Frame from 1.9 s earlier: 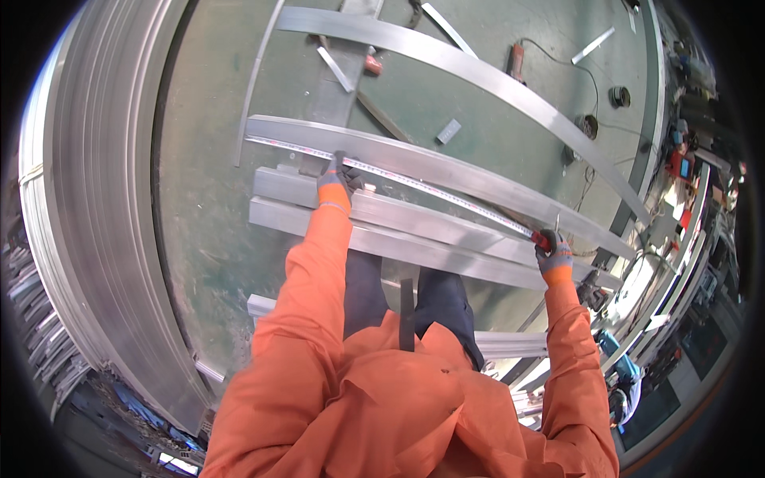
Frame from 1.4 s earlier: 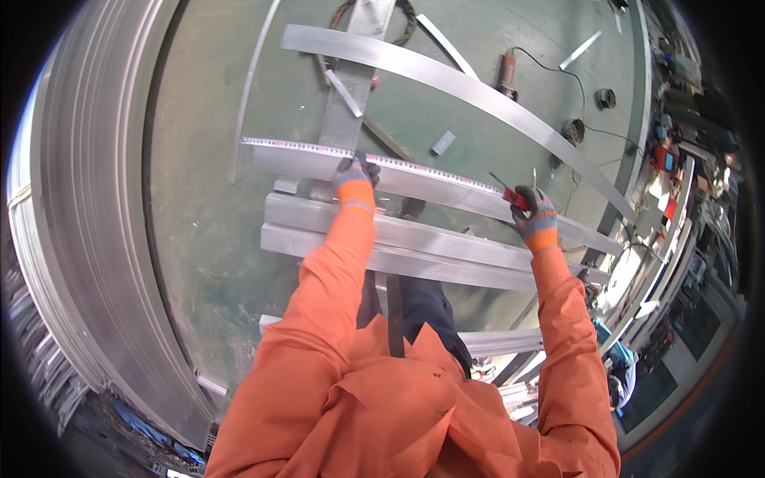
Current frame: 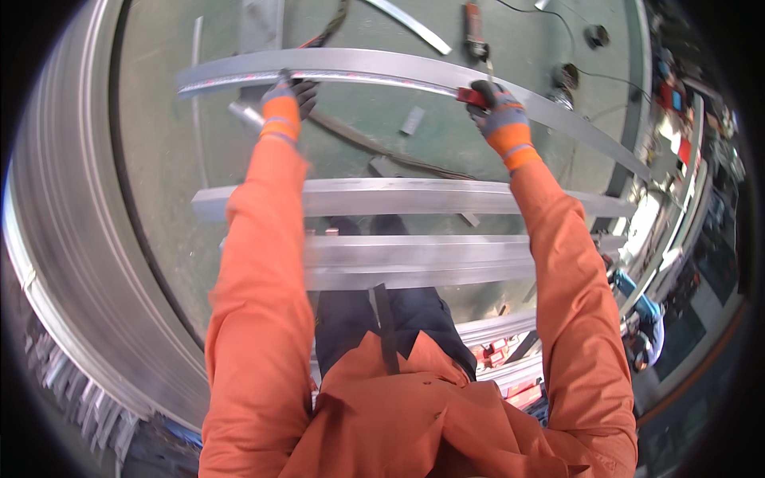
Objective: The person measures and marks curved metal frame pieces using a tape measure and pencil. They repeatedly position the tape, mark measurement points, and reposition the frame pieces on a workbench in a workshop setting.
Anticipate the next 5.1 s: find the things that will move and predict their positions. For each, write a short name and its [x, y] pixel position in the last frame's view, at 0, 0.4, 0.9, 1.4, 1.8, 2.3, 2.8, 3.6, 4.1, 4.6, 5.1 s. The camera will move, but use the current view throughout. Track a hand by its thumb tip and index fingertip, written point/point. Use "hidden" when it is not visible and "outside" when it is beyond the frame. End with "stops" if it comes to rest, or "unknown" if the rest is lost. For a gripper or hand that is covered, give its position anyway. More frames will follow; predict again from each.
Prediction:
red tape measure: [471, 97] [512, 107] [513, 107] [517, 111] [515, 110] [514, 110] [516, 111] [515, 110] [516, 110] [513, 104] [447, 88]
wooden pencil: [490, 72] [529, 88] [532, 88] [454, 81] [448, 81] [448, 82] [449, 82] [449, 81] [468, 76] [531, 90] [462, 68]
left hand: [284, 74]/[300, 80] [440, 148]/[440, 122] [461, 143]/[460, 128] [469, 148]/[464, 129] [464, 149]/[461, 129] [463, 149]/[460, 130] [465, 150]/[461, 131] [462, 148]/[459, 127] [470, 145]/[470, 121] [467, 135]/[467, 110] [230, 113]/[203, 105]
right hand: [474, 104]/[473, 87] [510, 101]/[515, 102] [509, 112]/[513, 92] [444, 77]/[440, 73] [436, 79]/[435, 79] [437, 78]/[435, 82] [436, 80]/[438, 81] [438, 77]/[436, 77] [464, 78]/[462, 67] [515, 114]/[516, 95] [454, 100]/[450, 78]

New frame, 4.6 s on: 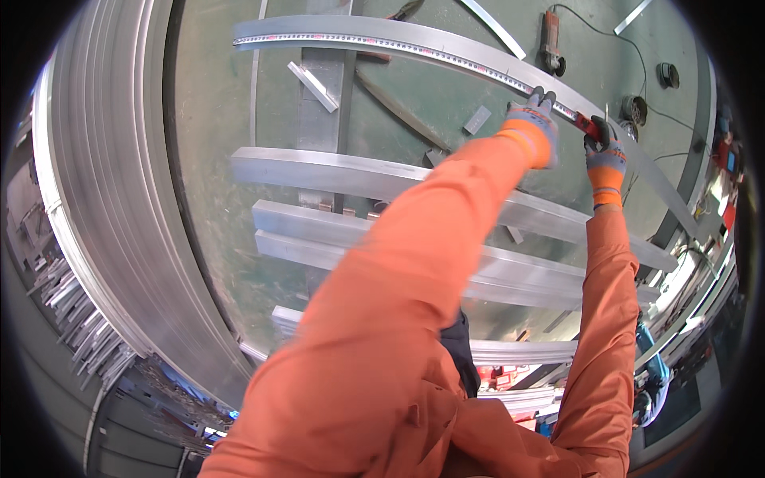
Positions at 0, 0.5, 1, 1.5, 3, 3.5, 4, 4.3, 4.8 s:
red tape measure: [587, 124] [524, 91] [448, 65] [432, 57] [445, 61] [449, 61] [445, 61] [447, 63] [389, 85]
wooden pencil: [606, 114] [543, 73] [464, 41] [444, 32] [313, 27] [305, 29] [306, 26] [340, 2] hidden
left hand: [537, 145]/[540, 119] [290, 73]/[262, 61] [241, 41]/[246, 37] [296, 52]/[277, 34] [377, 82]/[376, 72] [379, 83]/[377, 72] [375, 71]/[375, 60] [371, 83]/[376, 46] [339, 101]/[332, 58]
right hand: [587, 135]/[590, 115] [530, 106]/[529, 81] [457, 80]/[452, 53] [438, 71]/[434, 45] [300, 37]/[302, 29] [291, 34]/[294, 31] [293, 33]/[295, 27] [334, 11]/outside [383, 99]/[397, 80]

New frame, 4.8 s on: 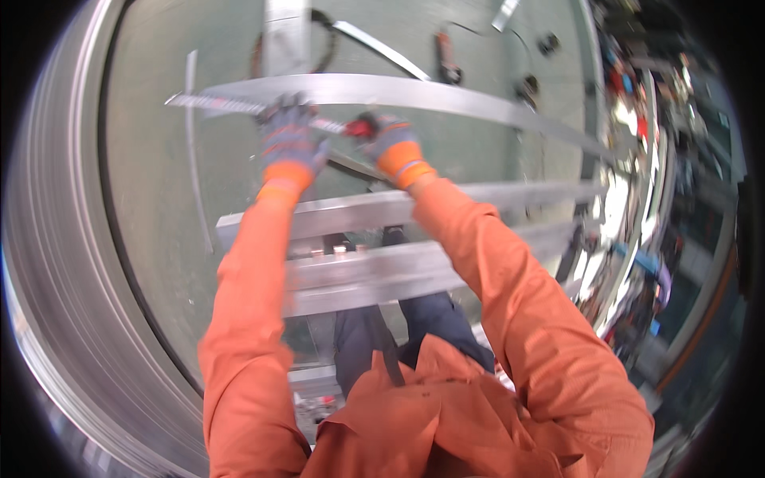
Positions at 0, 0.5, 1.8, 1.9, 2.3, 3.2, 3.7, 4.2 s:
red tape measure: [360, 128] [386, 325] [347, 390] [351, 373] [368, 329] [415, 315] [446, 311] [532, 262]
wooden pencil: hidden hidden hidden [504, 280] hidden hidden hidden [522, 341]
left hand: [321, 148]/[309, 111] [358, 304]/[330, 280] [343, 376]/[342, 373] [352, 365]/[352, 358] [353, 347]/[353, 337] [416, 309]/[408, 302] [465, 300]/[454, 295] [535, 269]/[527, 265]
right hand: [357, 141]/[362, 123] [375, 331]/[387, 311] [496, 291]/[494, 290] [496, 287]/[494, 284] [490, 301]/[486, 297] [509, 315]/[505, 306] [548, 293]/[540, 290] [525, 330]/[516, 330]

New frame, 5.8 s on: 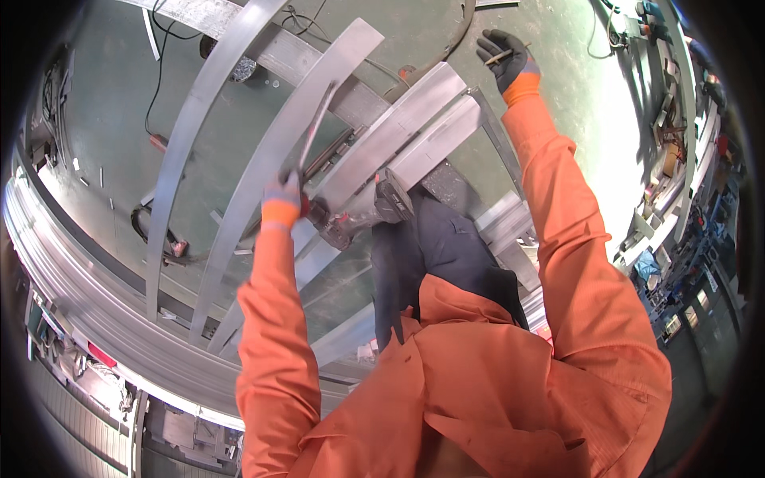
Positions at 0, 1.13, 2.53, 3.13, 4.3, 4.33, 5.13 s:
red tape measure: [300, 203] [253, 201] [261, 215] [262, 214] [230, 181] [223, 179] [196, 166]
wooden pencil: [504, 54] [406, 16] [345, 67] [347, 68] outside outside outside
left hand: [299, 170]/[302, 171] [253, 193]/[246, 197] [252, 191]/[246, 196] [252, 193]/[245, 197] [235, 173]/[230, 180] [226, 167]/[221, 175] [193, 148]/[193, 149]
right hand: [509, 38]/[492, 34] [392, 24]/[396, 21] [338, 79]/[334, 74] [340, 80]/[336, 77] outside outside outside

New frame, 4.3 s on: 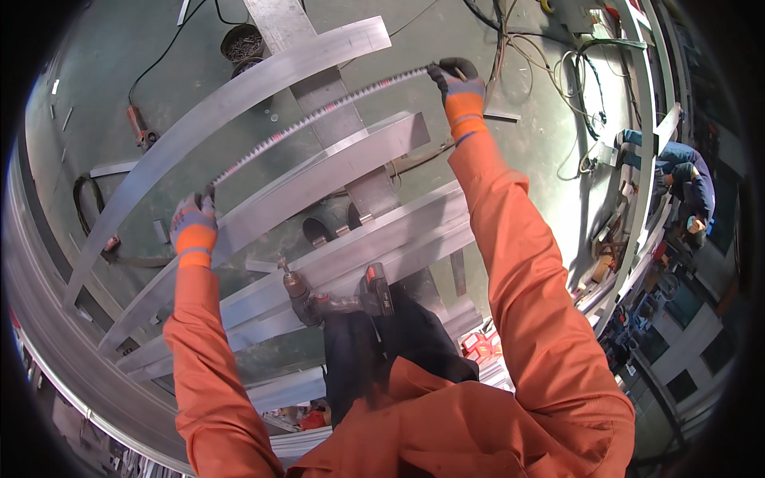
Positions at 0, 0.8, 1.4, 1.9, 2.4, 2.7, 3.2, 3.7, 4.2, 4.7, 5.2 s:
red tape measure: [206, 213] [176, 179] [181, 182] [183, 183] [181, 183] [182, 182] [181, 183] [181, 182] [182, 181] [180, 179] [224, 141]
wooden pencil: [458, 72] [413, 33] [349, 53] [344, 52] [345, 52] [346, 52] [344, 50] [345, 51] [348, 52] [406, 180] [435, 284]
left hand: [207, 195]/[196, 199] [176, 152]/[173, 151] [176, 148]/[172, 146] [175, 148]/[168, 154] [174, 148]/[167, 153] [174, 147]/[167, 151] [172, 146]/[165, 153] [172, 147]/[166, 155] [173, 145]/[167, 154] [175, 143]/[169, 148] [256, 101]/[236, 105]
right hand: [428, 71]/[440, 64] [395, 30]/[402, 25] [325, 61]/[328, 53] [325, 58]/[327, 53] [324, 58]/[326, 53] [326, 59]/[327, 53] [325, 58]/[326, 51] [327, 59]/[327, 53] [329, 59]/[329, 55] [404, 175]/[396, 175] [433, 279]/[425, 277]

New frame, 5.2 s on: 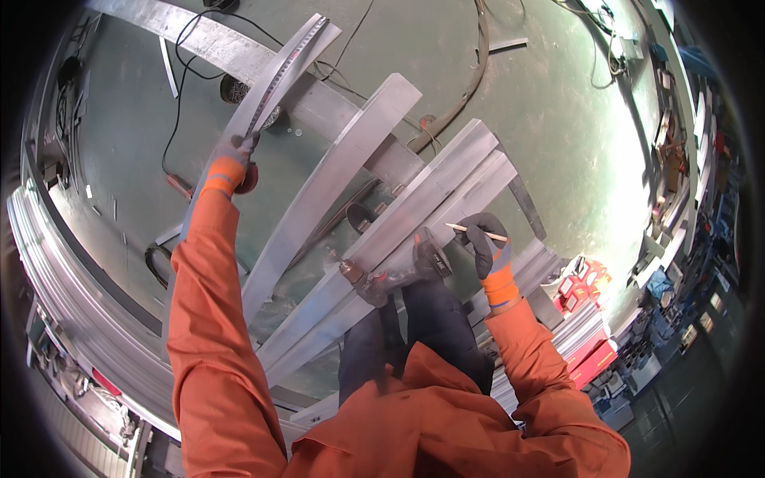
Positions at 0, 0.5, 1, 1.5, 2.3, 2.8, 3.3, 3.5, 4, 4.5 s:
red tape measure: [247, 177] [292, 168] [277, 153] [301, 150] [301, 150] [302, 150] [301, 150] [302, 150] [305, 158] [212, 114]
wooden pencil: [476, 232] [444, 230] [400, 178] [385, 172] [377, 164] [377, 163] [377, 163] [378, 162] [403, 163] [378, 149]
left hand: [256, 135]/[244, 144] [317, 155]/[311, 153] [305, 138]/[292, 136] [325, 138]/[320, 142] [323, 135]/[326, 141] [325, 134]/[326, 140] [325, 135]/[323, 137] [325, 136]/[324, 138] [344, 152]/[334, 153] [238, 94]/[243, 94]
right hand: [472, 228]/[465, 228] [447, 210]/[425, 214] [394, 169]/[384, 166] [380, 160]/[370, 158] [364, 157]/[368, 157] [363, 158]/[365, 156] [363, 157]/[367, 156] [365, 156]/[368, 155] [394, 157]/[397, 152] [366, 142]/[370, 135]

